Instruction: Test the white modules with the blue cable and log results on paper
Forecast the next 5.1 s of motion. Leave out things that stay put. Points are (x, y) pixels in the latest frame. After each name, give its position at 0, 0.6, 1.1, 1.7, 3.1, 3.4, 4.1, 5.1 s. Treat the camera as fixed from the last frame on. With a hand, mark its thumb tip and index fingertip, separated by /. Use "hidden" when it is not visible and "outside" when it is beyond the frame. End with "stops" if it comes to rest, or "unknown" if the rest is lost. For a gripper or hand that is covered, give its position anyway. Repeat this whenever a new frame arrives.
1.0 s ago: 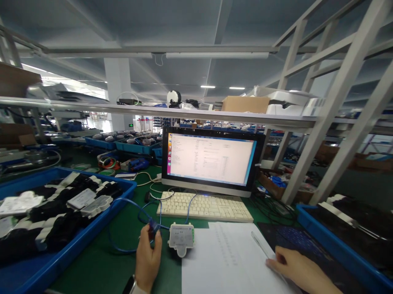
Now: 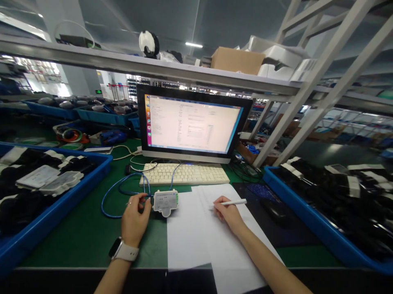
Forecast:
white pen: (229, 203) (226, 216) (226, 216) (225, 217) (236, 213) (236, 213) (235, 212) (232, 216)
right hand: (216, 204)/(217, 205) (212, 215)/(219, 222) (212, 216)/(218, 222) (213, 216)/(219, 223) (217, 207)/(225, 217) (217, 208)/(225, 217) (216, 208)/(224, 217) (218, 215)/(224, 221)

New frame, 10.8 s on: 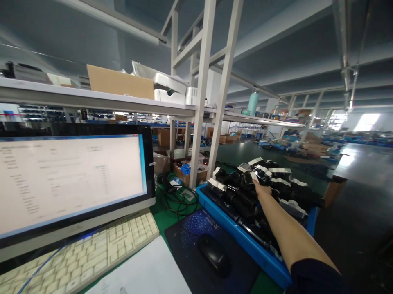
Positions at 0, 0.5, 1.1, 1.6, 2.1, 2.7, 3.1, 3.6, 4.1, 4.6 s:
white module with black strap: (255, 177) (243, 186) outside hidden hidden outside outside outside outside outside
right hand: (250, 177)/(255, 182) (244, 183)/(242, 190) outside unknown

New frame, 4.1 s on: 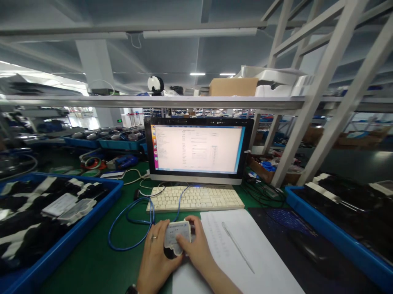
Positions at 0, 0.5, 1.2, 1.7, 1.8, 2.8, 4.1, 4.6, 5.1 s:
blue cable: (130, 225) (130, 225) (130, 225) (130, 225) (130, 225) (130, 225) (130, 225) (130, 225) (133, 216)
left hand: (174, 248)/(168, 224) (174, 252)/(169, 224) (174, 252)/(169, 223) (174, 251)/(170, 223) (174, 251)/(169, 223) (175, 252)/(168, 224) (175, 252)/(168, 224) (145, 229)/(146, 228) (155, 223)/(154, 219)
right hand: (181, 237)/(185, 222) (180, 236)/(185, 222) (180, 236)/(185, 221) (180, 236)/(185, 222) (180, 236)/(186, 222) (180, 236)/(185, 222) (180, 235)/(184, 221) (188, 224)/(185, 221) (186, 226)/(185, 222)

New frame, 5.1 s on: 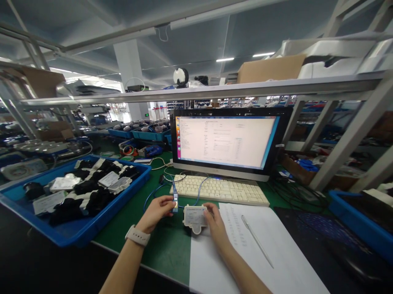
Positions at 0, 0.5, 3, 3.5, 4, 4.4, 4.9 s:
blue cable: (160, 194) (167, 187) (162, 200) (162, 201) (161, 200) (150, 206) (157, 197)
black computer mouse: (358, 268) (358, 268) hidden hidden (349, 259) (330, 255) (344, 262)
left hand: (178, 203)/(177, 200) (192, 207)/(192, 200) (189, 218)/(192, 212) (188, 218)/(192, 212) (188, 217)/(192, 213) (182, 214)/(183, 209) (177, 210)/(176, 206)

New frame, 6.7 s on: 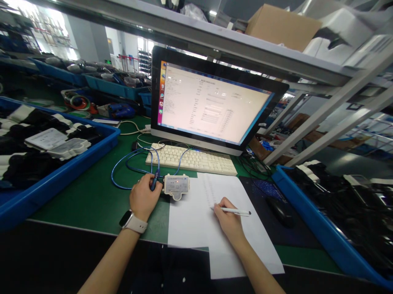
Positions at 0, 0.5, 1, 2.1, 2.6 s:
white pen: (232, 211) (238, 209) (244, 207) (242, 207) (247, 208)
right hand: (216, 205)/(221, 214) (219, 205)/(224, 213) (223, 199)/(228, 208) (220, 200)/(222, 207) (226, 200)/(229, 205)

